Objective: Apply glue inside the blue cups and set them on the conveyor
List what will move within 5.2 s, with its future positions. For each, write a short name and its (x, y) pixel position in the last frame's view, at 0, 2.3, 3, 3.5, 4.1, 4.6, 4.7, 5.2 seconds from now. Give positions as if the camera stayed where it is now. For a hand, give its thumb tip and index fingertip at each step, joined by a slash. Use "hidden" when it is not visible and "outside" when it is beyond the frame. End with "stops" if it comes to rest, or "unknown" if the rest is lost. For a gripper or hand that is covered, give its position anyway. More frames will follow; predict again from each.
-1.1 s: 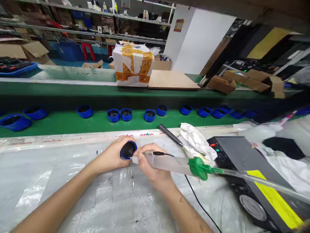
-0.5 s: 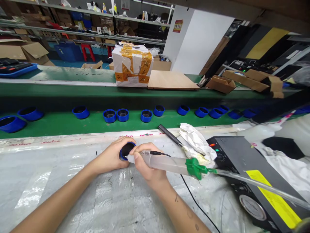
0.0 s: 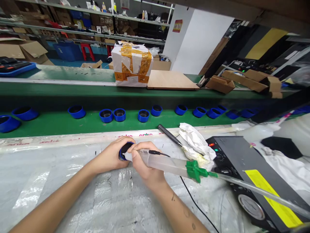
glue syringe with green cap: (166, 163) (185, 159) (186, 163) (176, 161) (176, 159) (175, 159) (175, 159) (172, 160)
blue cup with black interior: (126, 151) (42, 119) (17, 119) stops
blue cup with black interior: (77, 111) (77, 111) (108, 129) (128, 148) stops
left hand: (130, 159)/(136, 146) (65, 121)/(68, 121) (117, 139)/(116, 134) (127, 156)/(136, 141) stops
right hand: (132, 152)/(132, 152) (153, 140)/(156, 139) (155, 143)/(158, 142) (147, 142)/(149, 142) (148, 143)/(148, 142) (148, 143)/(149, 144) (148, 144)/(149, 143) (145, 148)/(146, 148)

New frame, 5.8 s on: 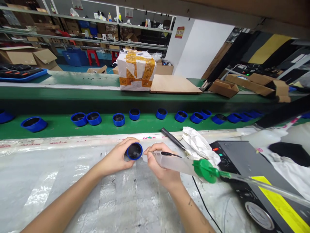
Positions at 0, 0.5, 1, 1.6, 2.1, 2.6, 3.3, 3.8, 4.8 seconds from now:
glue syringe with green cap: (174, 163) (172, 162) (171, 162) (170, 164) (172, 165) (175, 164) (181, 163) (185, 171) (167, 174)
blue cup with black interior: (134, 151) (134, 151) (134, 151) (133, 152) (133, 152) (135, 152) (134, 151) (29, 121) (14, 127)
blue cup with black interior: (79, 119) (79, 119) (79, 119) (79, 119) (79, 119) (79, 119) (79, 119) (79, 119) (26, 106)
left hand: (133, 158)/(141, 144) (133, 159)/(141, 145) (131, 160)/(142, 146) (133, 160)/(142, 146) (134, 159)/(143, 146) (133, 158)/(143, 145) (134, 160)/(143, 145) (50, 118)/(30, 118) (58, 115)/(56, 109)
right hand: (147, 153)/(148, 154) (145, 154)/(145, 155) (142, 154)/(143, 154) (140, 152)/(141, 151) (140, 150)/(142, 148) (145, 147)/(147, 146) (152, 145)/(153, 145) (152, 150)/(156, 143) (140, 158)/(139, 152)

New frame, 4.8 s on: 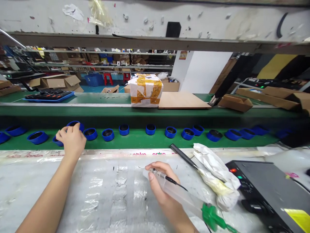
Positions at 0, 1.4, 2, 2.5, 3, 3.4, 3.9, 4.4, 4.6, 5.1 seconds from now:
glue syringe with green cap: (179, 194) (186, 190) (186, 187) (185, 189) (183, 189) (182, 189) (179, 190) (177, 188) (176, 187) (175, 186)
blue cup with black interior: (74, 127) (139, 168) stops
left hand: (82, 130)/(80, 125) (141, 173)/(147, 162) (141, 173)/(146, 161) (141, 173)/(146, 162) (142, 173)/(146, 162) (141, 174)/(146, 162) (140, 175)/(146, 162) (143, 176)/(147, 163) stops
right hand: (151, 174)/(150, 168) (155, 167)/(157, 165) (156, 166)/(157, 166) (155, 168)/(156, 168) (154, 171)/(154, 171) (152, 173)/(152, 174) (149, 173)/(149, 175) (146, 173)/(146, 174) (145, 172)/(146, 173) (145, 169)/(147, 169)

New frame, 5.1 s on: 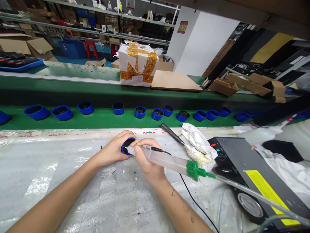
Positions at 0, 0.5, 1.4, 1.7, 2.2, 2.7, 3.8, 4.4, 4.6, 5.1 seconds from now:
glue syringe with green cap: (165, 160) (168, 156) (176, 155) (182, 157) (183, 156) (180, 155) (178, 158) (178, 158) (178, 160) (175, 160)
blue cup with black interior: (128, 146) (129, 147) (129, 146) (120, 137) (47, 112) stops
blue cup with black interior: (62, 113) (62, 113) (62, 113) (62, 113) (62, 113) (25, 101) (133, 150) stops
left hand: (134, 152)/(138, 142) (131, 152)/(138, 140) (130, 151)/(136, 141) (126, 141)/(125, 127) (70, 123)/(61, 114) (50, 109)/(40, 112) (134, 155)/(140, 144) stops
right hand: (135, 147)/(136, 146) (139, 142)/(140, 142) (148, 138)/(149, 139) (155, 138)/(157, 137) (155, 138)/(157, 139) (154, 139)/(155, 140) (150, 142)/(151, 141) (150, 143)/(151, 143) (149, 145)/(150, 145) (147, 148)/(149, 150)

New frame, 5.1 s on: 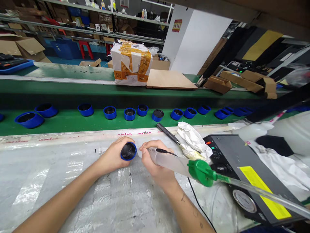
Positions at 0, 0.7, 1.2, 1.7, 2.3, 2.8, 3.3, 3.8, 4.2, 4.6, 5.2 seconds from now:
glue syringe with green cap: (170, 161) (168, 159) (166, 160) (164, 160) (163, 161) (166, 159) (171, 155) (184, 159) (178, 159) (173, 158) (169, 160)
blue cup with black interior: (128, 151) (128, 151) (128, 152) (127, 151) (127, 151) (128, 152) (128, 152) (118, 146) (34, 117) (21, 115) (21, 115)
blue cup with black interior: (86, 109) (86, 109) (86, 109) (86, 109) (86, 109) (86, 109) (86, 109) (86, 109) (86, 109) (44, 100) (126, 143)
left hand: (129, 158)/(135, 146) (131, 158)/(135, 147) (132, 159)/(136, 148) (131, 159)/(135, 149) (132, 158)/(135, 144) (133, 159)/(136, 141) (131, 159)/(135, 144) (123, 150)/(128, 136) (58, 117)/(44, 111) (72, 113)/(70, 115) (125, 152)/(134, 138)
right hand: (142, 149)/(143, 152) (139, 154)/(139, 155) (136, 153)/(136, 156) (133, 152)/(134, 154) (132, 149)/(133, 149) (135, 146)/(136, 145) (141, 142)/(143, 141) (150, 140)/(151, 139) (149, 142)/(148, 142) (146, 143)/(145, 144) (142, 143)/(145, 141)

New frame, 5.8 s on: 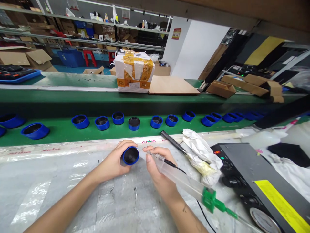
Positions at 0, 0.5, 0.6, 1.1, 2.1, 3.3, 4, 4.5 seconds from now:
glue syringe with green cap: (179, 177) (180, 176) (179, 176) (177, 175) (172, 175) (169, 174) (175, 169) (179, 168)
right hand: (147, 155)/(150, 153) (149, 156)/(150, 155) (149, 156)/(150, 155) (147, 159)/(147, 160) (141, 162)/(141, 164) (137, 158)/(138, 157) (144, 151)/(145, 150) (149, 150)/(150, 150)

